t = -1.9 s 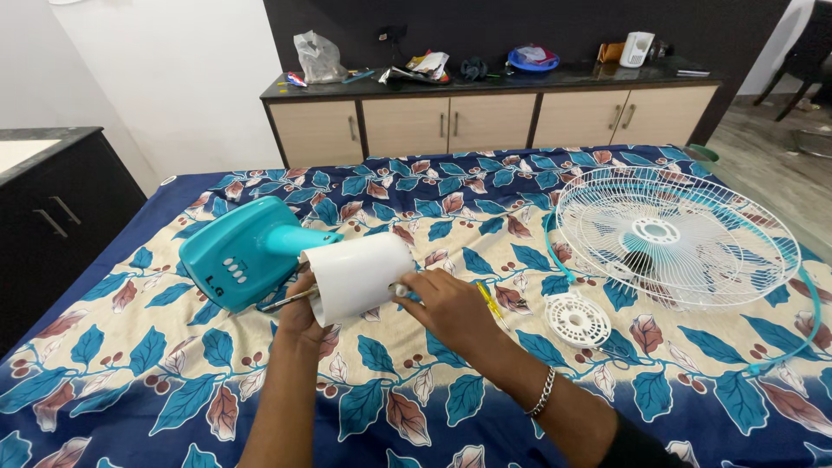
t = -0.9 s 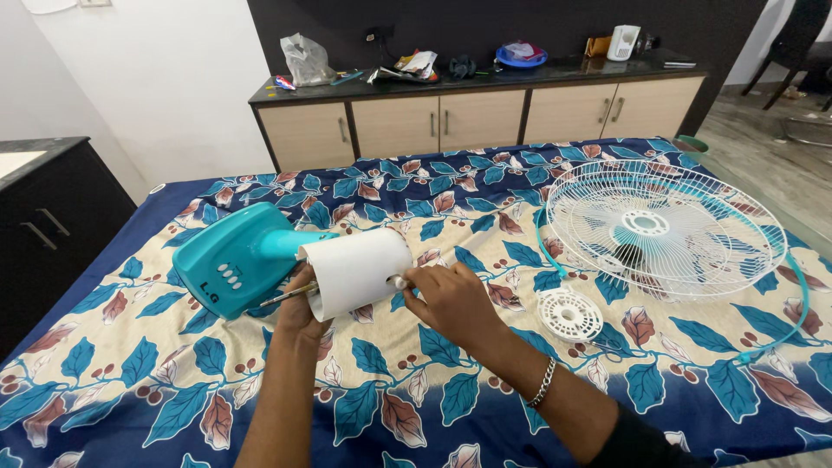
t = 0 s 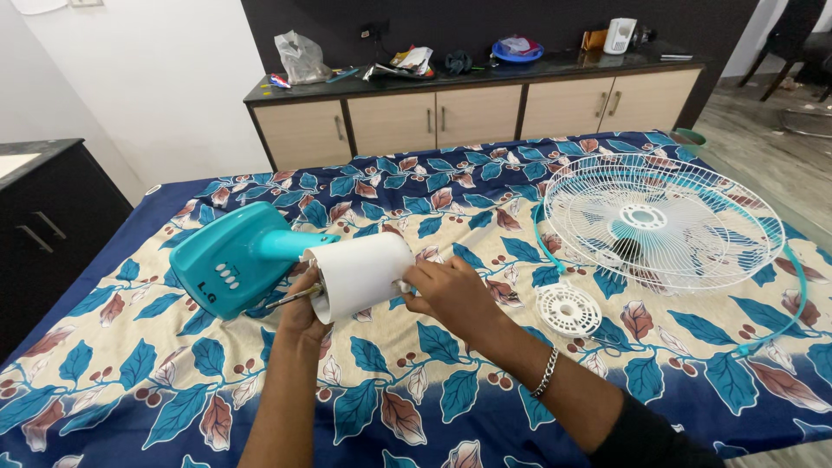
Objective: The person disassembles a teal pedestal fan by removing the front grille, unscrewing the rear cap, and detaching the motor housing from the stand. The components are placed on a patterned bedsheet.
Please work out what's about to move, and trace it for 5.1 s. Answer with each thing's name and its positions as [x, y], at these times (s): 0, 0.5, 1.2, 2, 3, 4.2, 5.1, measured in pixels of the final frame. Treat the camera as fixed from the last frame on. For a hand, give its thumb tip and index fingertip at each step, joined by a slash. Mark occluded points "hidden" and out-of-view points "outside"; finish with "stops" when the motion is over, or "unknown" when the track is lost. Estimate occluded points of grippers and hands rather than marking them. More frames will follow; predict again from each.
white cylindrical motor cover: [361, 274] [364, 277] [365, 277] [369, 278] [374, 281] [372, 281] [378, 284]
small white oscillation knob: [404, 286] [409, 290] [407, 288] [410, 289] hidden [419, 297] [416, 297]
left hand: [316, 264]/[329, 256] [320, 266]/[330, 257] [319, 265]/[333, 257] [323, 269]/[335, 260] [331, 271]/[340, 259] [329, 269]/[341, 261] [336, 271]/[348, 263]
right hand: [402, 299]/[407, 283] [403, 299]/[415, 285] [399, 309]/[415, 278] [408, 295]/[428, 291] [409, 302]/[434, 297] [413, 302]/[419, 295] [422, 295]/[439, 302]

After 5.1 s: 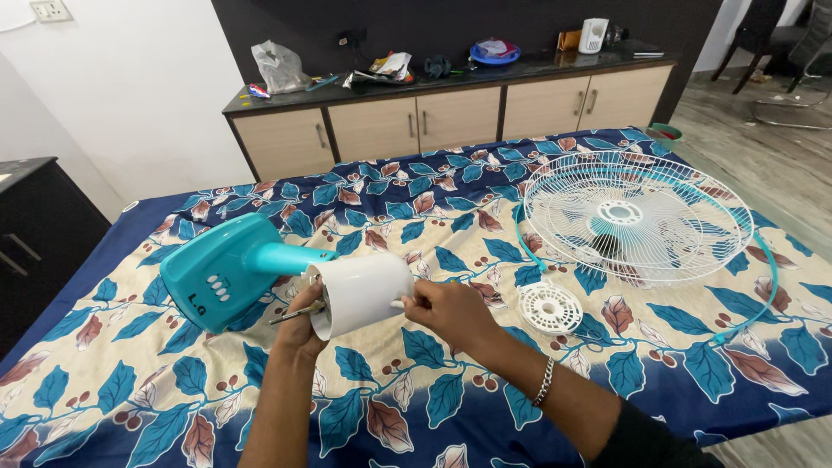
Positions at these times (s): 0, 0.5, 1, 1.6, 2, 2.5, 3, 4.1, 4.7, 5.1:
teal fan stand with motor: [250, 265] [247, 265] [250, 265] [260, 269] [259, 248] [260, 264] [256, 265] [269, 276] [263, 287] [268, 285]
white cylindrical motor cover: [363, 292] [359, 289] [362, 290] [386, 293] [392, 297] [392, 298] [398, 288] [493, 232] [498, 250] [498, 250]
small white oscillation knob: [398, 304] [488, 270] [501, 271] [506, 292] stops
left hand: [319, 281]/[332, 273] [314, 281]/[325, 271] [318, 281]/[328, 271] [348, 281]/[358, 271] [358, 297]/[365, 266] [322, 281]/[357, 272] [329, 277]/[345, 275] [346, 269]/[348, 268] [344, 280]/[344, 279] [314, 296]/[334, 300]
right hand: [405, 302]/[422, 308] [490, 277]/[493, 273] [490, 278]/[498, 272] [407, 342]/[384, 266] [415, 339]/[389, 279] [415, 340]/[389, 286] [422, 326]/[391, 282] [489, 269]/[500, 216] [453, 293]/[464, 282] [459, 298]/[462, 283]

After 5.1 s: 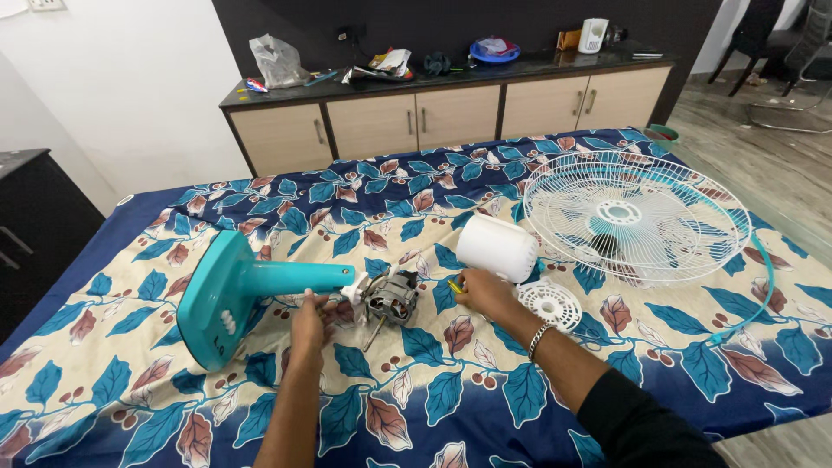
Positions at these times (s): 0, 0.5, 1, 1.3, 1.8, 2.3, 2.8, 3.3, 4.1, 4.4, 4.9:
teal fan stand with motor: [263, 282] [257, 286] [249, 284] [243, 281] [225, 293] [234, 323] [262, 305] [269, 307] [276, 311] [261, 316] [261, 321]
yellow-handled screwdriver: [456, 287] [423, 267] [419, 277] [419, 288] [428, 288] [447, 272] [453, 285] [453, 286] [396, 301] [386, 309] [380, 315]
left hand: [310, 293]/[329, 298] [325, 302]/[325, 247] [312, 301]/[327, 262] [311, 302]/[331, 259] [308, 317]/[325, 280] [324, 338]/[339, 315] [337, 353]/[361, 306] [352, 347]/[365, 314] [358, 346]/[358, 307] [355, 332]/[348, 293] [350, 331]/[346, 295]
right hand: [455, 297]/[458, 282] [402, 305]/[426, 274] [393, 331]/[420, 278] [406, 340]/[415, 277] [416, 328]/[416, 284] [431, 288]/[438, 288] [441, 289]/[438, 305] [432, 292]/[438, 312] [384, 310]/[390, 296] [376, 318]/[384, 301] [371, 325]/[382, 305]

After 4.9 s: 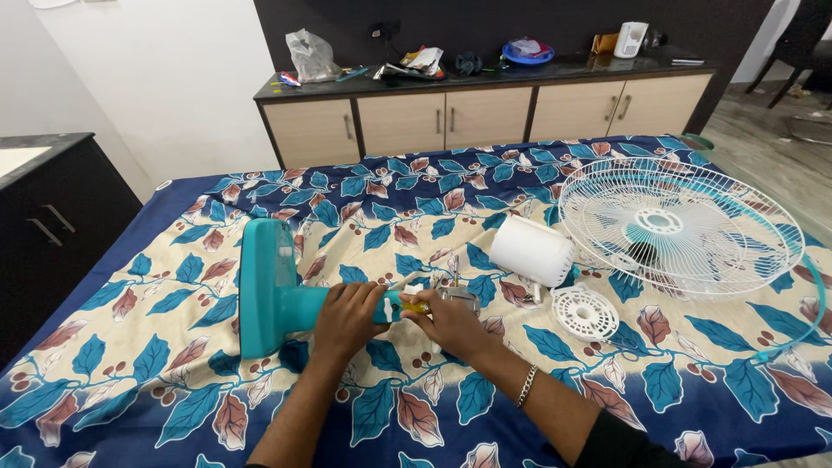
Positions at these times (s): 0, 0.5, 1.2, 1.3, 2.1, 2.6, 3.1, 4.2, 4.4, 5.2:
teal fan stand with motor: [296, 307] [295, 306] [297, 305] [296, 307] [295, 307] [296, 304] [298, 306] [298, 307] [301, 306] [310, 293]
left hand: [384, 321]/[382, 285] [385, 323]/[383, 283] [390, 326]/[388, 290] [390, 326]/[384, 287] [385, 321]/[377, 292] [387, 331]/[376, 294] [387, 330]/[377, 296] [391, 330]/[379, 296] [391, 332]/[382, 296] [399, 338]/[399, 303]
right hand: [407, 317]/[419, 298] [404, 318]/[416, 298] [398, 329]/[405, 301] [396, 331]/[404, 304] [397, 330]/[395, 325] [391, 299]/[402, 315] [401, 302]/[396, 311] [422, 299]/[413, 318] [418, 299]/[414, 327] [397, 308]/[398, 309]

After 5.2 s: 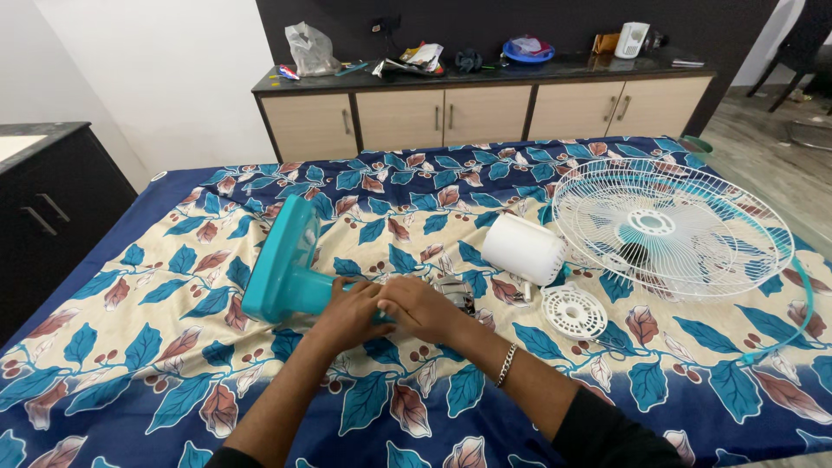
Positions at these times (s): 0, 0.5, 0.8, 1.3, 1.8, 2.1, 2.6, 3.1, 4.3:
left hand: [390, 333]/[391, 299] [394, 313]/[399, 292] [391, 309]/[395, 302] [405, 312]/[398, 296] [394, 336]/[401, 320] [398, 343]/[393, 315] [404, 341]/[410, 307] [405, 336]/[414, 287] [410, 337]/[410, 301]
right hand: [387, 303]/[389, 304] [387, 314]/[380, 296] [388, 313]/[384, 293] [394, 312]/[379, 293] [409, 336]/[388, 325] [401, 335]/[387, 319] [399, 329]/[387, 312] [402, 326]/[387, 315] [395, 348]/[388, 321]

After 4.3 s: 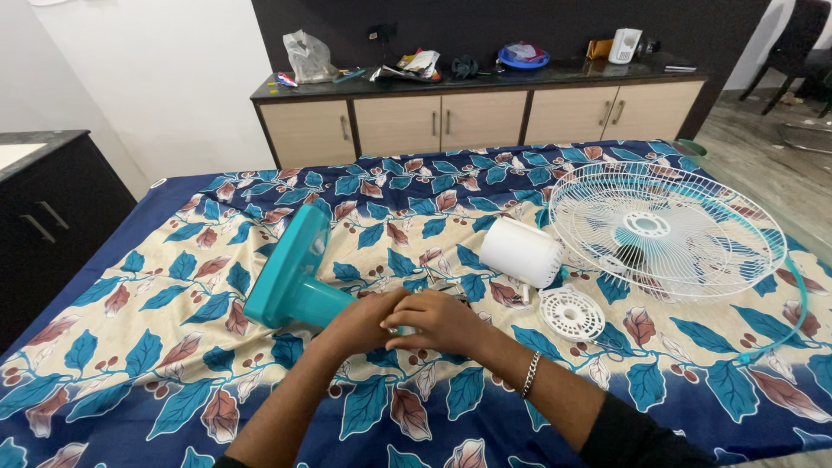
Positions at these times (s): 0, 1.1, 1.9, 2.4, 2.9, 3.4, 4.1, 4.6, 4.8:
left hand: [408, 339]/[408, 304] [402, 340]/[409, 297] [397, 329]/[409, 291] [394, 335]/[407, 297] [392, 339]/[401, 301] [387, 324]/[395, 300] [391, 332]/[397, 320] stops
right hand: [393, 350]/[386, 324] [394, 334]/[381, 315] [402, 328]/[381, 310] [397, 336]/[379, 320] [390, 330]/[375, 321] [384, 323]/[374, 306] [401, 319]/[383, 308] stops

